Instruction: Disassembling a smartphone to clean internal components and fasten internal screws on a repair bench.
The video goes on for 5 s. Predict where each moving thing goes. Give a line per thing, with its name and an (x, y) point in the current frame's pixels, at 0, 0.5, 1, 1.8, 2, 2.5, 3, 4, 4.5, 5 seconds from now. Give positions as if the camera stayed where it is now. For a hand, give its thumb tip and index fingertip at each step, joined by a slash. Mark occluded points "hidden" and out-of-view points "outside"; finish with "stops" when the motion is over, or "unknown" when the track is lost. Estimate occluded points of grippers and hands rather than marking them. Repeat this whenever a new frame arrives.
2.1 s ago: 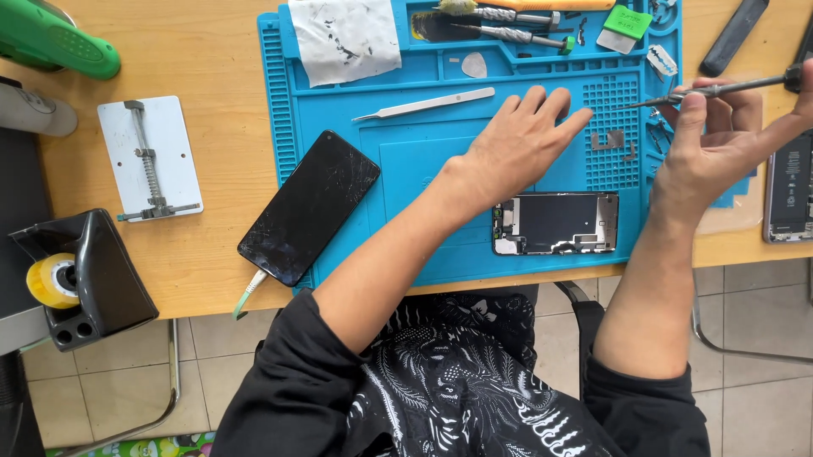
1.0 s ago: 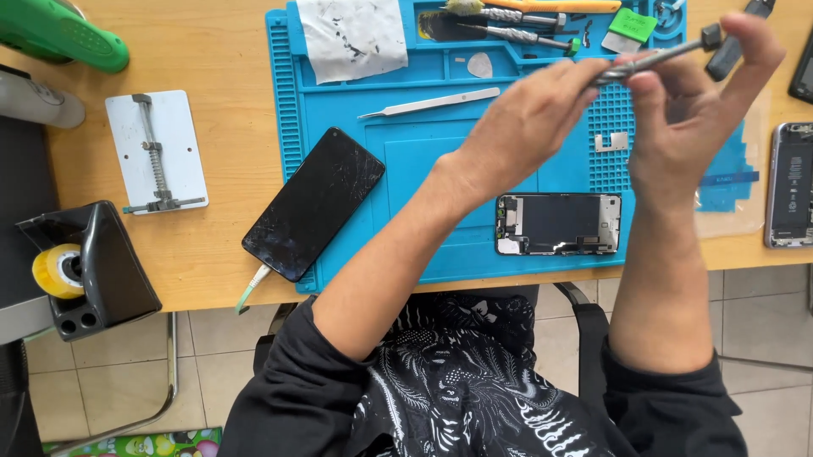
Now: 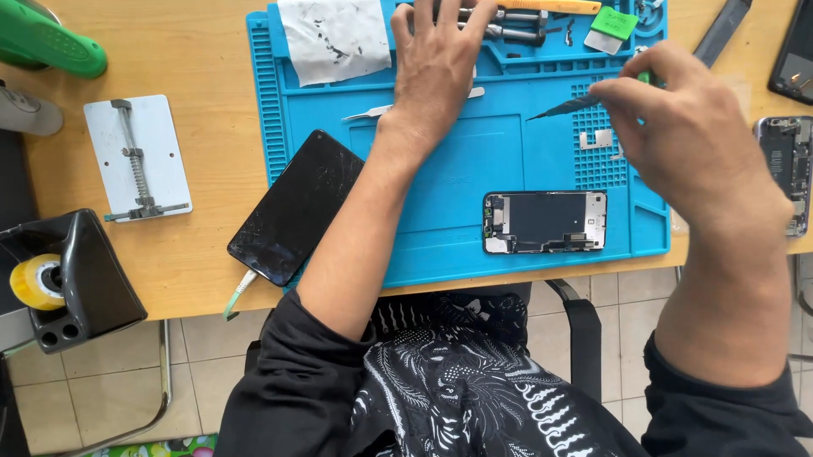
green-capped metal screwdriver: (591, 100) (549, 74) (536, 202) (524, 211) (525, 211) (514, 224) (518, 216) (518, 209) (520, 208) (543, 204)
left hand: (444, 39)/(491, 4) (474, 142)/(488, 118) (477, 254)/(496, 205) (473, 253)/(494, 213) (473, 254)/(494, 213) (470, 251)/(493, 214) (465, 244)/(489, 212) (459, 237)/(485, 212) (458, 235)/(483, 211) (482, 218)/(479, 218)
right hand: (612, 97)/(600, 93) (562, 66)/(589, 38) (532, 218)/(581, 191) (516, 230)/(558, 211) (516, 229)/(558, 211) (504, 234)/(545, 226) (516, 230)/(553, 219) (523, 226)/(556, 206) (519, 225)/(568, 198) (549, 217)/(615, 202)

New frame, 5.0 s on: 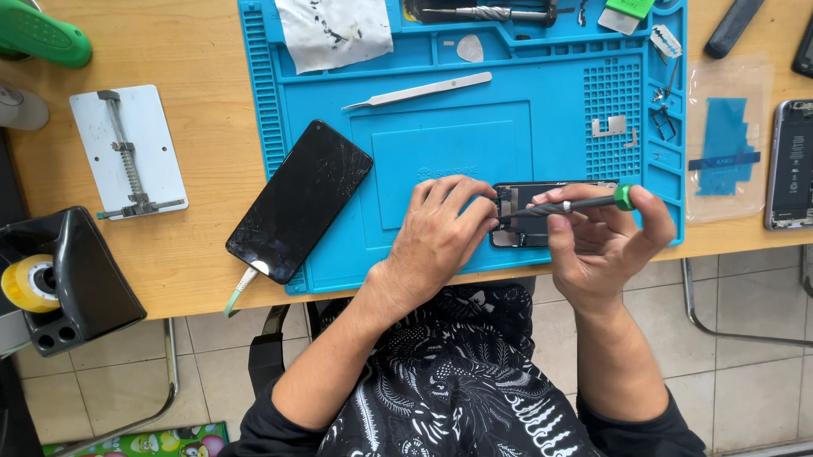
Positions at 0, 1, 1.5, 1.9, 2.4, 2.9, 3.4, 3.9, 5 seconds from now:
green-capped metal screwdriver: (565, 206) (753, 251) (745, 177) (542, 3) (531, 7) stops
open phone body with battery: (791, 165) (791, 165) (791, 165) (791, 165) (798, 158) (809, 159) (809, 159) (797, 164) outside
left hand: (490, 212)/(487, 211) (578, 91)/(591, 95) (667, 179)/(676, 154) (491, 4)/outside (524, 55)/(539, 17) (503, 242)/(505, 193) (499, 233)/(497, 194) (497, 229)/(501, 194) (512, 219)/(533, 169)
right hand: (562, 211)/(636, 198) (748, 254)/outside (716, 174)/outside (747, 183)/outside (790, 164)/outside (759, 179)/(811, 152) (749, 203)/(781, 180) (780, 166)/outside (800, 193)/(801, 215)

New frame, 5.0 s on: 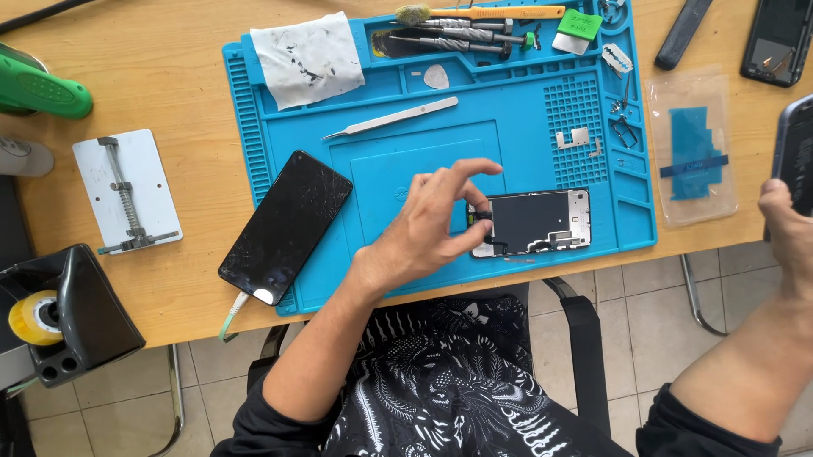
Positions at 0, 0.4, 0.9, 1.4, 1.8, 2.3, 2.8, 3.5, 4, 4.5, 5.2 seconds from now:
phone display assembly: (530, 223) (530, 223) (530, 223) (521, 228) (693, 150) stops
open phone body with battery: (795, 159) (440, 263) (402, 263) (411, 260) (411, 260) (411, 260) (433, 256) (473, 232) stops
black earpiece flex cable: (483, 218) (369, 173) (376, 191) (405, 194) (405, 190) (402, 187) (407, 192) (445, 223) stops
left hand: (485, 225)/(499, 177) (338, 170)/(270, 121) (360, 194)/(320, 161) (389, 197)/(363, 158) (385, 193)/(359, 159) (384, 189)/(358, 157) (394, 194)/(380, 157) (431, 241)/(437, 247) (429, 250)/(439, 251) (413, 244)/(423, 227) (430, 246)/(435, 227)
right hand: (769, 186)/(774, 207) (453, 290)/(438, 243) (442, 285)/(416, 231) (528, 254)/(510, 196) (665, 179)/(755, 99) (492, 258)/(504, 198) (462, 280)/(442, 222) (482, 241)/(478, 219) (478, 220)/(473, 218) stops

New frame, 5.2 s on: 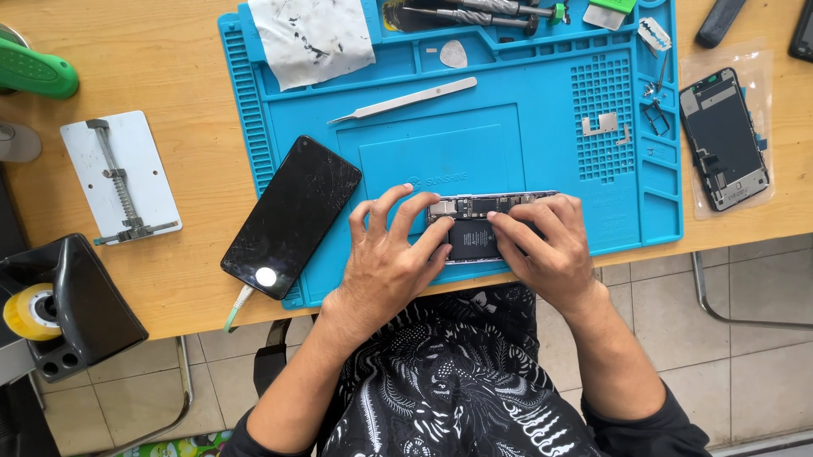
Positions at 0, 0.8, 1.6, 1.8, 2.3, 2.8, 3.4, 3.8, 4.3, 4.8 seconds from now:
black earpiece flex cable: (457, 217) (463, 218) (466, 216) (470, 216) (471, 215) (470, 215) (468, 214) (441, 225) stops
left hand: (442, 243)/(448, 224) (441, 242)/(457, 221) (440, 243)/(461, 223) (442, 244)/(465, 223) (450, 244)/(466, 224) (454, 245)/(467, 223) (456, 247)/(470, 225) (404, 238)/(422, 215) (427, 268)/(441, 249) (430, 268)/(440, 249)
right hand: (497, 221)/(490, 217) (487, 212)/(487, 212) (486, 212)/(484, 213) (486, 212)/(486, 214) (494, 213)/(488, 211) (499, 229)/(480, 216) (500, 231)/(481, 217) (486, 227)/(457, 214) (481, 230)/(451, 217) (478, 232)/(443, 231)

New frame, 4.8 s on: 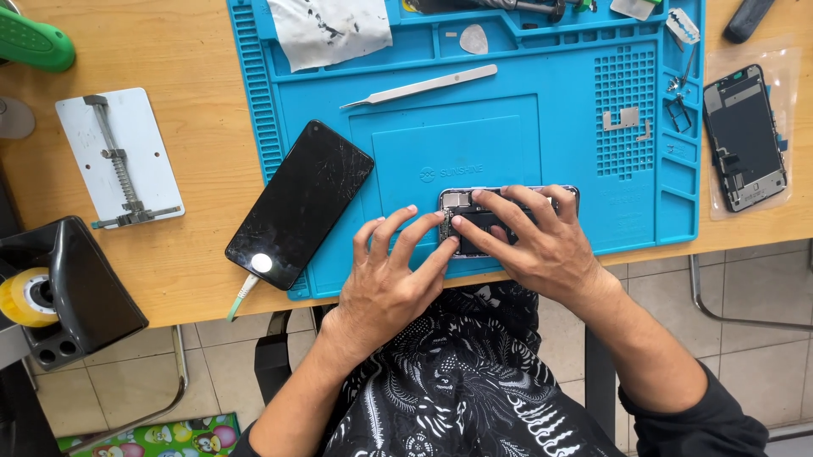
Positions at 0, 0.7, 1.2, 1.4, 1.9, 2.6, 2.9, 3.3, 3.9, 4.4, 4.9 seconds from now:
left hand: (442, 260)/(455, 242) (444, 261)/(458, 239) (450, 263)/(460, 238) (449, 262)/(461, 236) (449, 262)/(460, 236) (446, 263)/(458, 237) (433, 270)/(441, 256) (103, 384)/(18, 415) (99, 346)/outside (99, 343)/outside (94, 345)/(2, 368)
right hand: (494, 224)/(458, 223) (492, 225)/(465, 216) (496, 226)/(460, 221) (495, 225)/(461, 221) (497, 226)/(468, 214) (553, 214)/(538, 198) (578, 211)/(567, 199) (531, 234)/(520, 219) (10, 257)/(36, 267) (10, 245)/(47, 248) (34, 219)/(1, 229)

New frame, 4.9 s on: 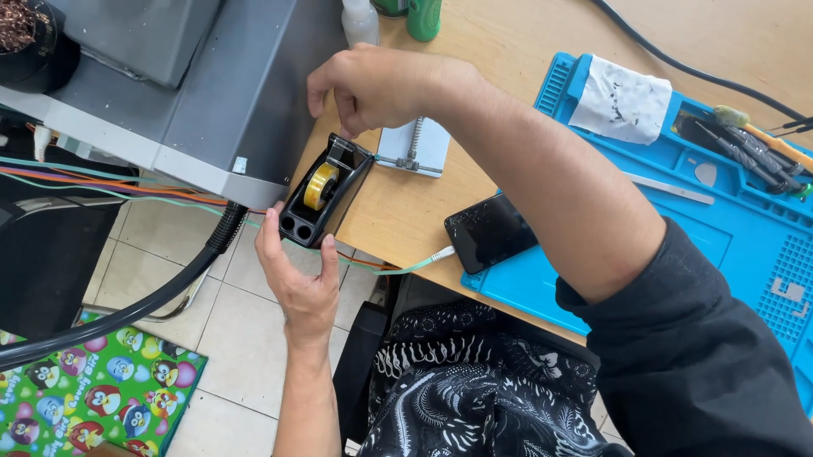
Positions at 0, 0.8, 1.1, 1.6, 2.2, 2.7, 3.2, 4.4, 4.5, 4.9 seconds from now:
open phone body with battery: hidden (653, 321) (653, 321) (641, 320) (633, 316) (629, 317) (623, 316) stops
left hand: (324, 235)/(274, 213) (552, 292)/(558, 267) (710, 331)/(706, 315) (676, 297)/(664, 296) (666, 296)/(657, 293) (661, 284)/(657, 281) (651, 292)/(645, 287) (642, 295)/(641, 298) (643, 296)/(641, 298) (637, 300)/(660, 288)
right hand: (354, 125)/(325, 118) (723, 330)/(770, 298) (701, 358)/(751, 330) (698, 326)/(701, 311) (686, 317)/(682, 306) (686, 313)/(664, 296) (683, 311)/(655, 294) stops

